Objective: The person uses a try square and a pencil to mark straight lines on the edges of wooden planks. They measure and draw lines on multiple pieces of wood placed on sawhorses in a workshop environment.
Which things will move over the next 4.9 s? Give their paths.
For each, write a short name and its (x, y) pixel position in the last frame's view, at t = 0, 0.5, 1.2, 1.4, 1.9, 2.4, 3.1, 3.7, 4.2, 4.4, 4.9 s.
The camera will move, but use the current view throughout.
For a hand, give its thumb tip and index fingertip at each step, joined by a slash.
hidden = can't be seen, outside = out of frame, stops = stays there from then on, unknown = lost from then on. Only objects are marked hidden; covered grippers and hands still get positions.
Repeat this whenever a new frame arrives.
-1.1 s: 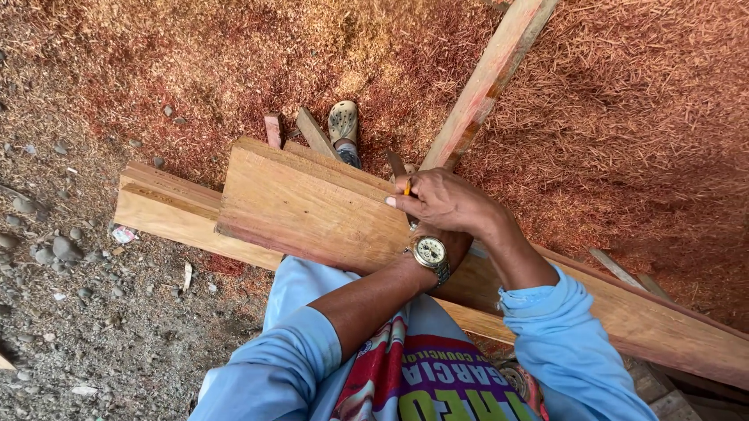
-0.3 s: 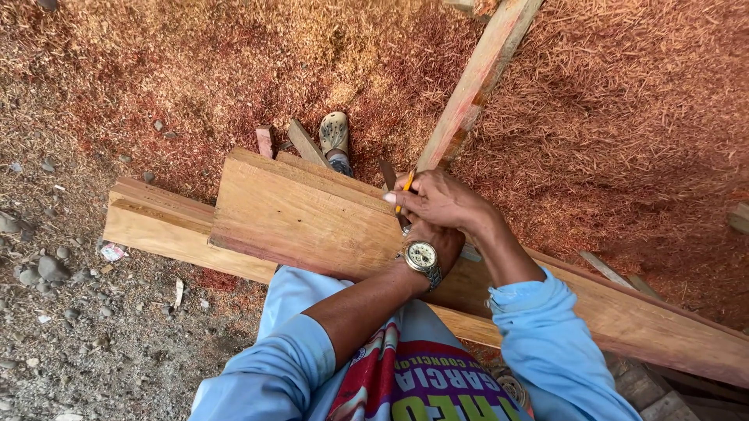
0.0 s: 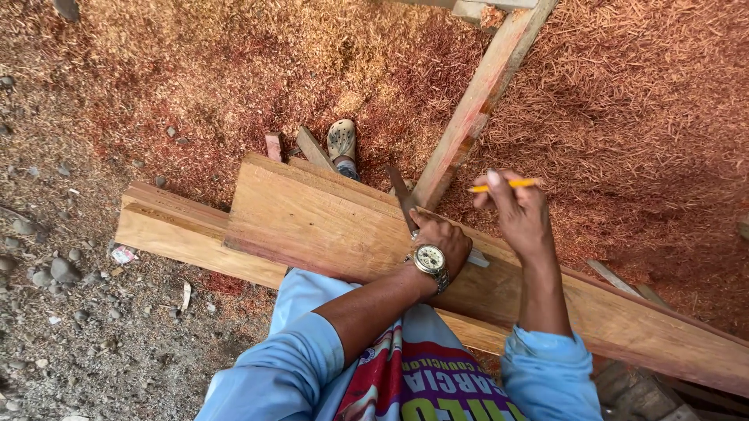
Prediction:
try square with dark handle: (406, 203) (365, 193) (354, 191) (354, 192) (352, 193) (352, 193) (352, 194) (355, 198) (359, 203) (361, 203) (360, 195)
yellow pencil: (506, 185) (464, 250) (453, 246) (453, 246) (452, 243) (452, 241) (452, 239) (370, 161) (346, 160) (346, 165) (356, 146)
left hand: (459, 254)/(452, 243) (419, 234)/(413, 219) (415, 241)/(403, 218) (414, 236)/(399, 214) (411, 234)/(399, 214) (410, 235)/(400, 216) (410, 238)/(401, 220) (415, 232)/(409, 224) (416, 235)/(411, 218) (418, 232)/(415, 220) (414, 234)/(413, 227)
right hand: (493, 174)/(476, 184) (436, 250)/(438, 227) (423, 252)/(427, 225) (425, 251)/(429, 226) (424, 251)/(427, 226) (425, 250)/(427, 226) (424, 250)/(426, 223) (349, 158)/(342, 161) (330, 164)/(341, 169) (329, 168)/(347, 179) (339, 151)/(355, 165)

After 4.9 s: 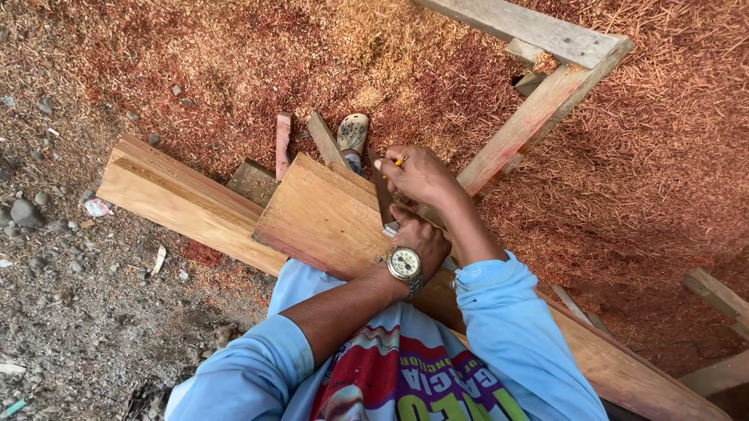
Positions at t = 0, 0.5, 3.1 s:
try square with dark handle: (386, 205) (388, 221) (570, 361)
yellow pencil: (399, 161) (388, 189) hidden
left hand: (433, 253)/(432, 245) (438, 248)/(432, 242) (526, 387)/(545, 365)
right hand: (381, 163)/(394, 178) (372, 186)/(388, 200) unknown

